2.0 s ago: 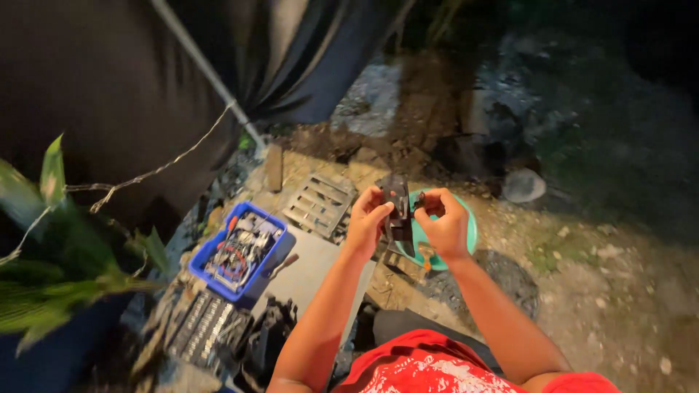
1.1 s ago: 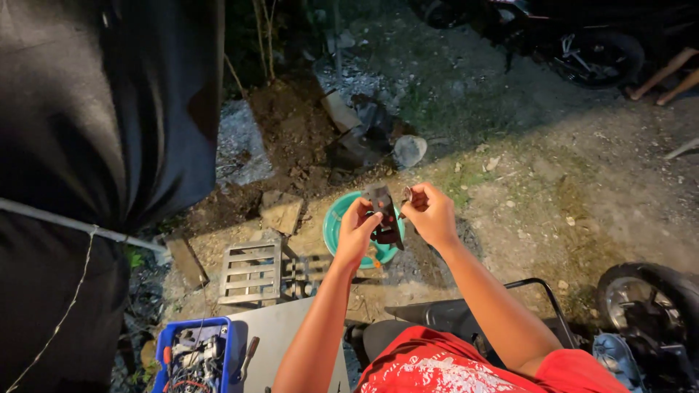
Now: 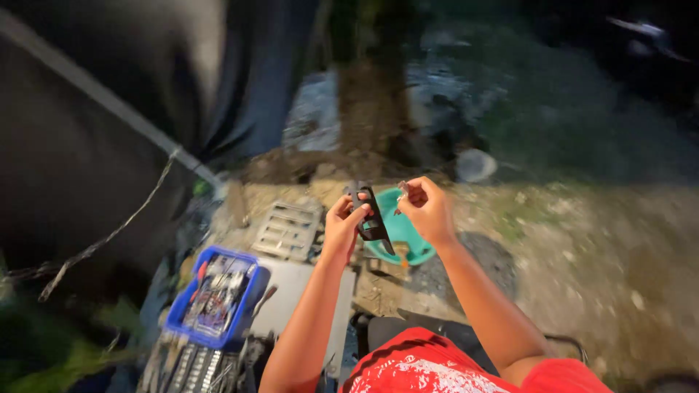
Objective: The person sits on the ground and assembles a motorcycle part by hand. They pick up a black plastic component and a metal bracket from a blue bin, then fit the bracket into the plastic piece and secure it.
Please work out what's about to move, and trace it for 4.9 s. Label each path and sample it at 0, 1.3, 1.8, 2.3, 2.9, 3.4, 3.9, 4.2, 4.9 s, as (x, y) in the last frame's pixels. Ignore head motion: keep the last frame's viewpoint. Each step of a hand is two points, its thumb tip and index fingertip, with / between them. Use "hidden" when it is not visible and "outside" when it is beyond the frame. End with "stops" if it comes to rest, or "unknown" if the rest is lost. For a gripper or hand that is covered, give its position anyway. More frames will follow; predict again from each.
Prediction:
black plastic motorcycle cover: (370, 215) outside outside outside outside outside outside outside outside
small shiny metal bracket: (403, 193) outside outside outside outside outside outside outside outside
left hand: (366, 206)/(364, 197) outside outside outside outside outside outside outside outside
right hand: (401, 198)/(403, 191) outside outside outside outside outside outside outside outside

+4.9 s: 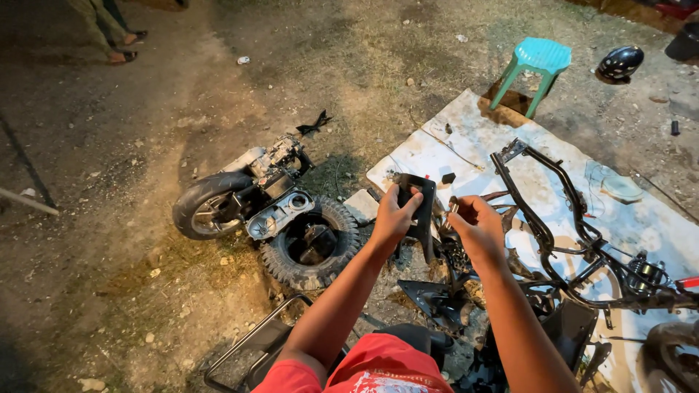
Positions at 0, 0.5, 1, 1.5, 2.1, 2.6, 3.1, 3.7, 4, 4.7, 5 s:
black plastic motorcycle cover: (419, 205) (421, 208) (420, 207) (419, 206) (422, 208) (425, 207) (426, 207) (431, 206) (437, 206) (532, 272) (588, 335)
small shiny metal bracket: (452, 209) (452, 210) (454, 211) (452, 213) (453, 215) (455, 214) (455, 215) (459, 215) (465, 215) (549, 297) (597, 370)
left hand: (420, 194)/(415, 194) (419, 195)/(416, 196) (417, 194)/(415, 193) (416, 194)/(413, 192) (421, 195)/(417, 194) (424, 196)/(421, 194) (423, 194)/(420, 190) (428, 197)/(425, 195) (443, 200)/(434, 198) (535, 285)/(536, 267) (579, 345)/(589, 330)
right hand: (449, 215)/(450, 205) (450, 217)/(452, 208) (452, 218)/(453, 209) (450, 220)/(453, 210) (449, 221)/(452, 212) (452, 220)/(453, 212) (452, 220)/(454, 211) (456, 222)/(458, 214) (463, 224)/(466, 215) (552, 301)/(557, 294) (605, 378)/(609, 371)

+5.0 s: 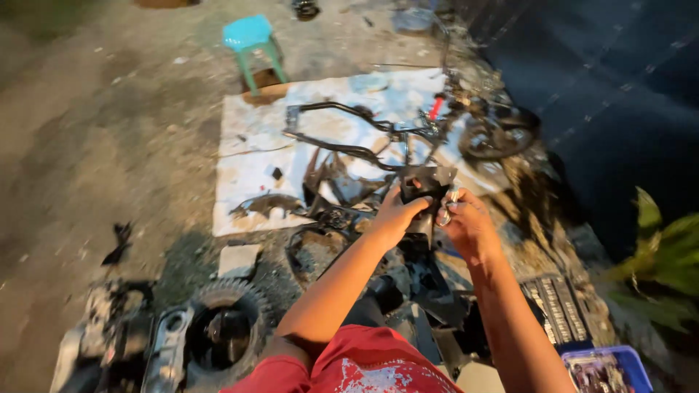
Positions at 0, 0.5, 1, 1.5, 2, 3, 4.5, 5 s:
black plastic motorcycle cover: (427, 191) (483, 210) (533, 240) (559, 294) (522, 296) (474, 306) (450, 320) (460, 314)
small shiny metal bracket: (448, 205) (534, 226) (578, 276) (591, 327) (567, 334) (508, 337) (498, 358) (492, 353)
left hand: (429, 202)/(425, 188) (476, 205)/(454, 187) (528, 233)/(531, 229) (539, 265)/(550, 263) (507, 272)/(518, 266) (454, 299)/(480, 286) (440, 306)/(463, 294) (449, 307)/(462, 292)
right hand: (454, 205)/(452, 199) (541, 227)/(543, 222) (589, 281)/(591, 270) (600, 332)/(604, 326) (567, 336)/(574, 331) (510, 343)/(519, 334) (500, 363)/(507, 361) (495, 356)/(503, 353)

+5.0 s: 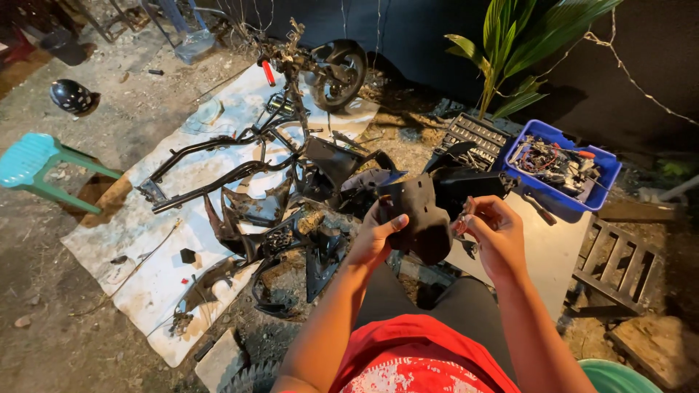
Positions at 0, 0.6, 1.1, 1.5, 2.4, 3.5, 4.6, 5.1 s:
black plastic motorcycle cover: (417, 214) (412, 205) (420, 208) (426, 207) (427, 203) (429, 205) (422, 205) (421, 205)
small shiny metal bracket: (463, 217) (442, 209) (444, 207) (447, 206) (447, 210) (460, 210) (449, 205) (438, 205)
left hand: (405, 217)/(404, 198) (418, 219)/(414, 201) (427, 223)/(423, 204) (433, 225)/(431, 207) (431, 222)/(438, 210) (427, 217)/(434, 204) (431, 222)/(441, 209) (430, 221)/(434, 212)
right hand: (467, 217)/(469, 209) (445, 212)/(443, 203) (449, 215)/(454, 203) (454, 213)/(460, 208) (455, 217)/(462, 211) (463, 216)/(466, 209) (457, 220)/(465, 207) (452, 221)/(454, 208)

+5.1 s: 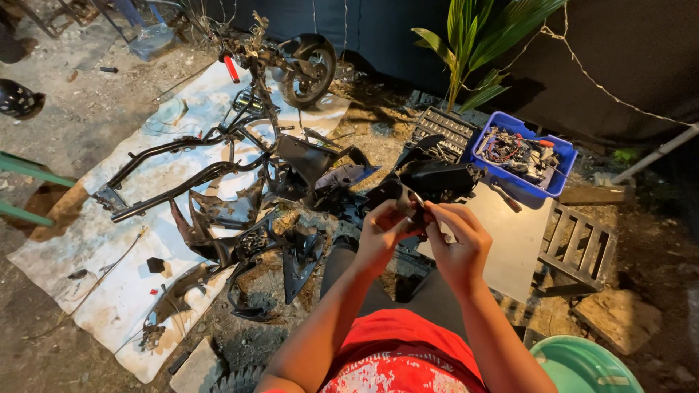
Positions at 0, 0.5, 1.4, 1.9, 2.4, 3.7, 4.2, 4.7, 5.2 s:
black plastic motorcycle cover: (400, 202) (401, 203) (407, 216) (409, 213) (421, 211) (422, 213) (423, 213) (412, 221) (415, 221)
small shiny metal bracket: (416, 202) (410, 208) (409, 214) (413, 212) (429, 203) hidden hidden (414, 213) (417, 215)
left hand: (409, 217)/(412, 208) (403, 215)/(403, 202) (409, 229)/(411, 210) (410, 222)/(407, 208) (421, 226)/(423, 213) (426, 228)/(431, 214) (426, 225)/(427, 210) (409, 221)/(414, 204) (414, 228)/(419, 209)
right hand: (431, 217)/(432, 204) (431, 220)/(423, 210) (440, 236)/(433, 219) (428, 241)/(428, 225) (433, 227)/(437, 213) (432, 226)/(439, 210) (436, 223)/(441, 208) (445, 226)/(439, 212) (437, 229)/(437, 218)

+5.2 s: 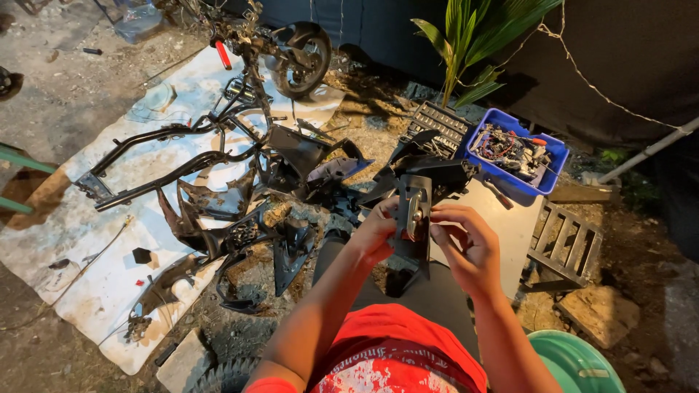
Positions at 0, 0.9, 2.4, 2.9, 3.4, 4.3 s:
black plastic motorcycle cover: (413, 218) (410, 218) (410, 218) (409, 224) (403, 226) (393, 229)
small shiny metal bracket: (415, 213) (417, 213) (419, 209) (418, 210) (402, 213) (382, 214)
left hand: (411, 225)/(417, 206) (411, 224)/(415, 206) (412, 226)/(414, 208) (410, 223)/(412, 209) (384, 208)/(408, 208) (376, 221)/(398, 206)
right hand: (436, 227)/(436, 217) (428, 232)/(427, 219) (425, 232)/(428, 211) (418, 234)/(429, 218) (423, 233)/(428, 215) (409, 243)/(418, 223)

